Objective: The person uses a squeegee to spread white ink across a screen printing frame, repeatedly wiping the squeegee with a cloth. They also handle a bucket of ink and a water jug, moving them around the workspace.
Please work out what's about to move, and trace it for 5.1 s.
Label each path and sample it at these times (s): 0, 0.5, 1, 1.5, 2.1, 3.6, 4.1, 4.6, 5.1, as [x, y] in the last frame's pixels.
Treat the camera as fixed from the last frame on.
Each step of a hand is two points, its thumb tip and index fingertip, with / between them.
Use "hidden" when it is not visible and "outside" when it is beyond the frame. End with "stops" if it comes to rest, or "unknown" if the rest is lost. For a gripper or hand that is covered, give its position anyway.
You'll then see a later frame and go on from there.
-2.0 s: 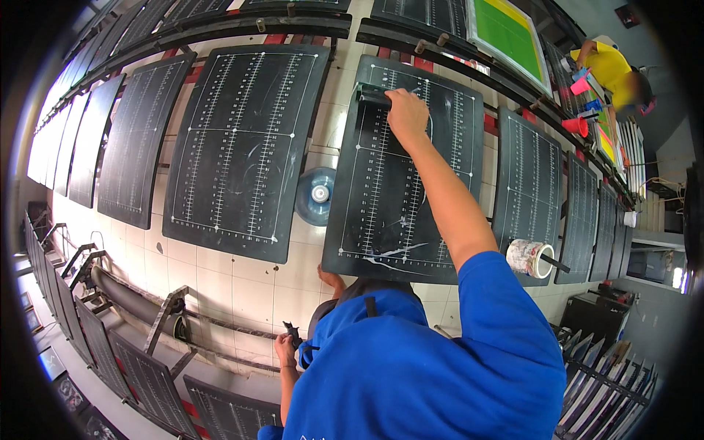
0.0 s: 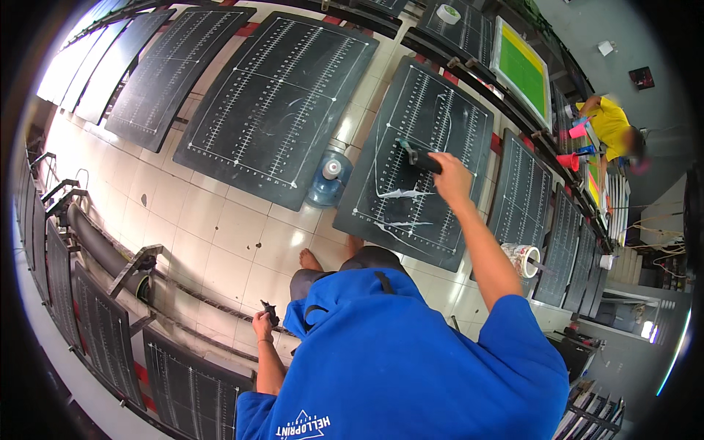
black squeegee with green blade: [420, 158] [433, 225] [392, 202] [368, 217] [398, 213] [409, 211] [449, 198] [433, 201] [461, 112]
small dark cloth rag: [269, 313] [273, 287] [283, 289] [331, 295] [353, 276] [234, 235] [243, 259] [252, 269] [252, 272]
left hand: [269, 310]/[268, 309] [271, 285]/[270, 283] [281, 289]/[280, 286] [327, 296]/[325, 293] [348, 278]/[346, 274] [234, 233]/[236, 232] [241, 255]/[242, 254] [249, 263]/[250, 262] [251, 270]/[251, 269]
right hand: [436, 181]/[429, 162] [453, 241]/[443, 222] [418, 203]/[402, 195] [392, 212]/[375, 210] [425, 208]/[409, 204] [410, 232]/[413, 215] [454, 222]/[458, 197] [441, 222]/[441, 198] [471, 127]/[468, 114]

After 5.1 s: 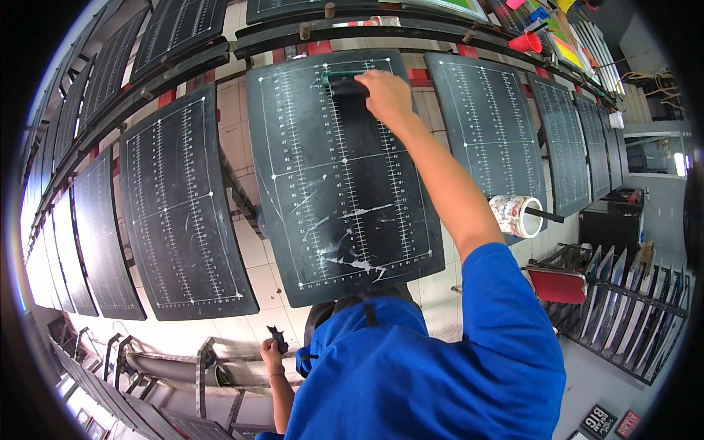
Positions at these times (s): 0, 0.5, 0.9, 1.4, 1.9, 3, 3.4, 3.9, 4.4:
black squeegee with green blade: [348, 86] [351, 90] [373, 117] [403, 242] [389, 125] [423, 241] [424, 245] [295, 268] [334, 271]
small dark cloth rag: [278, 340] [283, 337] [284, 339] [268, 315] [253, 327] [357, 290] [411, 281] [368, 291] [321, 300]
left hand: [276, 340]/[276, 338] [280, 337]/[280, 335] [280, 337]/[280, 335] [264, 314]/[266, 312] [251, 327]/[252, 326] [353, 283]/[358, 276] [404, 271]/[412, 266] [332, 285]/[344, 279] [312, 293]/[319, 282]
right hand: [372, 94]/[359, 82] [376, 92]/[360, 83] [403, 126]/[386, 111] [428, 256]/[415, 237] [414, 131]/[399, 115] [422, 263]/[433, 249] [420, 268]/[433, 254] [299, 294]/[311, 280] [355, 286]/[345, 265]

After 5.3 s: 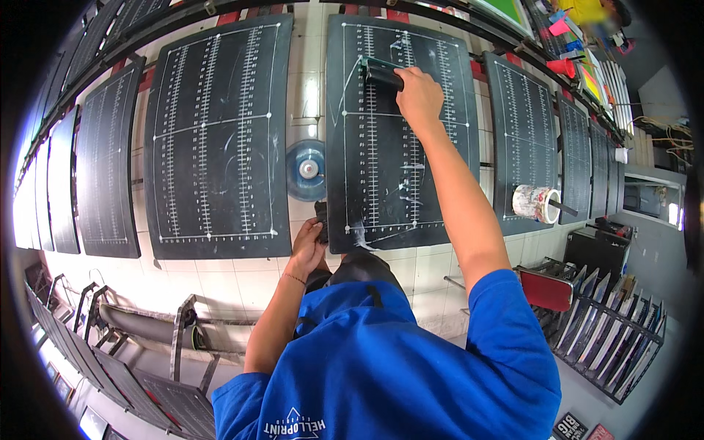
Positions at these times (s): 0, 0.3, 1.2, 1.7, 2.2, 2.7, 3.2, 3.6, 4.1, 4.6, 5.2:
black squeegee with green blade: [382, 76] [379, 186] [394, 133] [372, 51] [421, 185] [418, 49] [445, 227] [417, 108] [395, 150] [411, 94] [459, 196]
small dark cloth rag: [321, 220] [325, 219] [323, 219] [314, 232] [319, 222] [306, 239] [322, 238] [306, 259] [321, 256] [318, 266] [337, 252]
left hand: [319, 224]/[322, 219] [321, 221]/[323, 216] [322, 226]/[323, 221] [312, 240]/[314, 234] [321, 231]/[322, 222] [305, 244]/[307, 239] [318, 239]/[321, 233] [302, 262]/[303, 257] [315, 256]/[315, 252] [312, 267]/[313, 262] [329, 249]/[334, 245]
right hand: [405, 91]/[397, 75] [397, 206]/[385, 176] [416, 141]/[404, 119] [400, 58]/[385, 46] [441, 207]/[431, 179] [438, 61]/[428, 48] [454, 248]/[453, 225] [433, 127]/[431, 109] [416, 149]/[404, 137] [436, 106]/[422, 89] [467, 222]/[472, 203]

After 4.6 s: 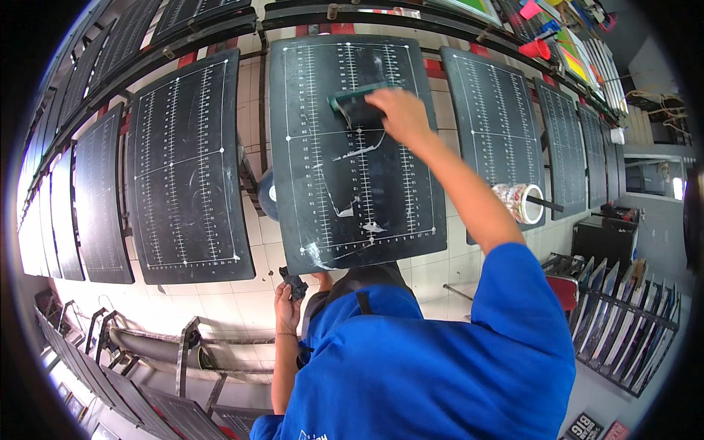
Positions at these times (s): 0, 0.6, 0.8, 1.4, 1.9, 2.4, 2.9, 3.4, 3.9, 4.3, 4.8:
black squeegee with green blade: [361, 107] [419, 208] [401, 212] [359, 147] [374, 157] [370, 200] [347, 223] [285, 208] [378, 169] [481, 83] [512, 98]
small dark cloth rag: [294, 284] [309, 270] [306, 273] [328, 275] [349, 267] [378, 261] [345, 265] [324, 265] [310, 273] [293, 293] [297, 306]
left hand: [288, 285]/[290, 280] [301, 268]/[306, 263] [298, 272]/[303, 269] [321, 274]/[326, 270] [343, 265]/[348, 259] [367, 259]/[371, 253] [339, 267]/[342, 262] [314, 264]/[318, 259] [302, 274]/[305, 268] [289, 295]/[291, 292] [292, 308]/[294, 305]
right hand: [389, 115]/[372, 99] [432, 234]/[435, 214] [398, 240]/[411, 227] [380, 163]/[372, 145] [400, 170]/[390, 153] [387, 220]/[383, 198] [361, 244]/[366, 235] [298, 229]/[310, 216] [395, 169]/[395, 166] [491, 89]/[488, 88] [517, 99]/[518, 97]

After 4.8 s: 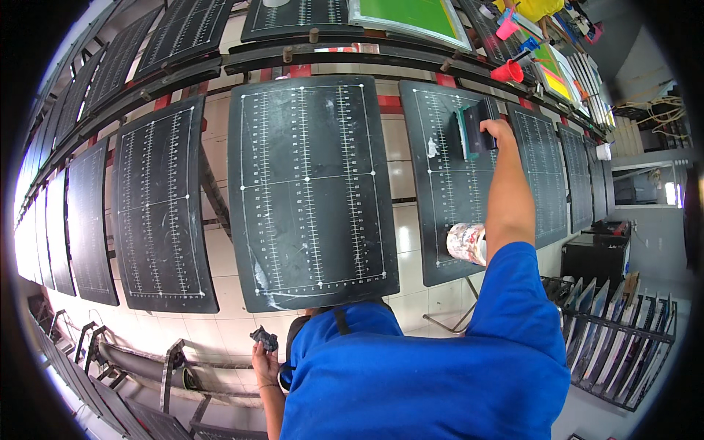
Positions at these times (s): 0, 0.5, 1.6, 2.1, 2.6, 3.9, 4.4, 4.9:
black squeegee with green blade: [476, 128] [456, 141] [255, 241] [260, 288] [258, 293] [366, 194] [490, 154] [482, 159]
small dark cloth rag: [264, 339] [261, 329] [283, 302] [286, 299] [296, 303] [332, 308] [319, 325] [305, 332]
left hand: [260, 341]/[261, 338] [256, 333]/[258, 328] [274, 306]/[277, 300] [282, 303]/[281, 298] [293, 308]/[290, 303] [330, 313]/[326, 308] [315, 328]/[313, 325] [302, 335]/[302, 333]
right hand: [481, 128]/[483, 127] [461, 147]/[466, 147] [278, 247]/[263, 235] [279, 277]/[259, 282] [273, 273]/[255, 289] [395, 180]/[385, 175] [499, 156]/[495, 150] [492, 171]/[498, 166]

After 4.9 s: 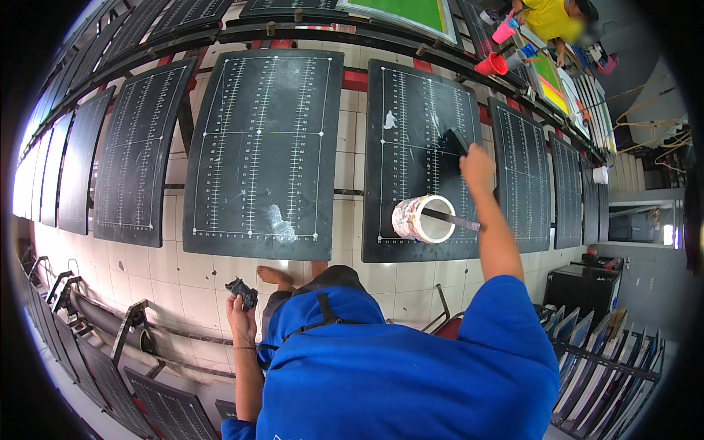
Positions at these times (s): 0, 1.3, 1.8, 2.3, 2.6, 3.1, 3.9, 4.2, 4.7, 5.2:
black squeegee with green blade: [453, 144] [464, 230] [421, 208] [274, 211] [279, 264] [343, 221] [468, 175] [479, 106] [276, 208] [336, 225]
small dark cloth rag: [242, 293] [242, 296] [242, 268] [295, 266] [298, 270] [292, 266] [289, 266] [280, 259] [202, 247] [242, 250]
left hand: [238, 295]/[238, 294] [240, 296]/[239, 295] [238, 268]/[241, 265] [288, 261]/[295, 257] [300, 267]/[305, 258] [287, 259]/[294, 255] [282, 267]/[284, 261] [275, 264]/[274, 259] [201, 251]/[198, 247] [247, 251]/[242, 251]
right hand: [464, 158]/[471, 154] [478, 239]/[484, 235] [425, 247]/[434, 221] [295, 225]/[283, 211] [297, 276]/[287, 263] [350, 245]/[353, 218] [480, 193]/[485, 179] [493, 131]/[491, 112] [311, 219]/[289, 200] [356, 243]/[347, 225]

